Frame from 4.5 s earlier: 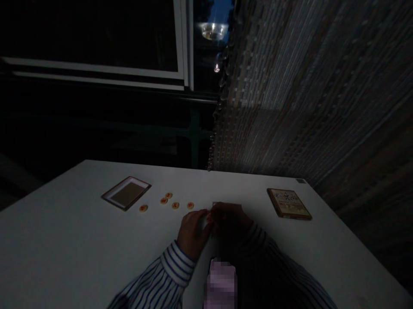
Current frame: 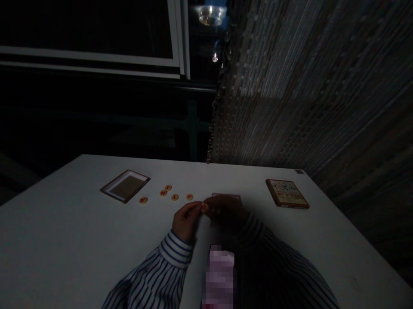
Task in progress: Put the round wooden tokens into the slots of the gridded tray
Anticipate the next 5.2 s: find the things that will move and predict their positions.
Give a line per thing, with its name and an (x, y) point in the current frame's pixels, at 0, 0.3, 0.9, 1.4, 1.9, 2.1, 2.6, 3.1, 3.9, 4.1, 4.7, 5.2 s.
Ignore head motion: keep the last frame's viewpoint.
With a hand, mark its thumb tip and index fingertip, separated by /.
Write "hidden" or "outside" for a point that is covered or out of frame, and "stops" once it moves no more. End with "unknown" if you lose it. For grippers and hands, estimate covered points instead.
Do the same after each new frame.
round wooden token with red character: (205, 208) (205, 207) (208, 206) (216, 198) (231, 192) (232, 193) (232, 196) hidden hidden hidden hidden hidden
left hand: (202, 207)/(202, 203) (202, 207)/(202, 203) (204, 207)/(204, 203) (206, 208)/(205, 206) (208, 214)/(209, 210) (208, 215)/(210, 211) stops
right hand: (205, 209)/(205, 208) (207, 208)/(206, 208) (209, 209)/(209, 207) (218, 203)/(217, 197) (233, 197)/(230, 189) (236, 197)/(233, 190) (234, 199)/(232, 196) (231, 202)/(232, 200) stops

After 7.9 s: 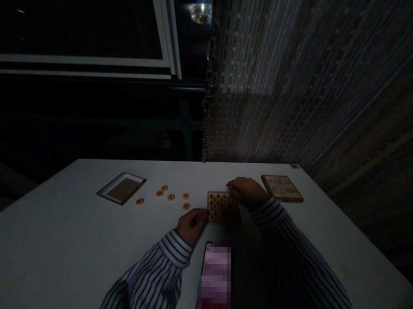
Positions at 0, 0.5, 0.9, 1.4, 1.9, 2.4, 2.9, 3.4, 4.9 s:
left hand: (206, 216)/(209, 213) (201, 215)/(203, 212) (184, 213)/(187, 210) (185, 216)/(188, 213) (182, 218)/(187, 215) (153, 202)/(158, 201) (138, 203)/(140, 199) (139, 203)/(140, 198) (141, 198)/(136, 192)
right hand: (231, 189)/(228, 187) (231, 189)/(225, 186) (230, 186)/(225, 184) (211, 188)/(208, 185) (195, 204)/(192, 202) (192, 207)/(189, 206) (167, 203)/(167, 202) (164, 206)/(160, 202) (165, 206)/(161, 202)

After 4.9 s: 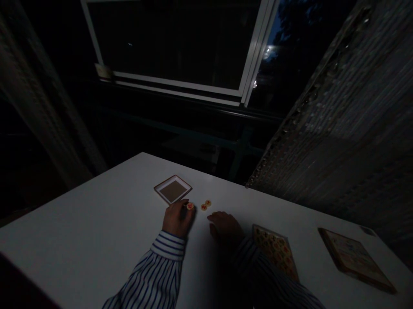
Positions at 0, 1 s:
round wooden token with red character: (190, 206) (204, 216)
left hand: (193, 209)/(189, 201) (207, 220)/(203, 211)
right hand: (213, 225)/(208, 219) (242, 227)/(235, 219)

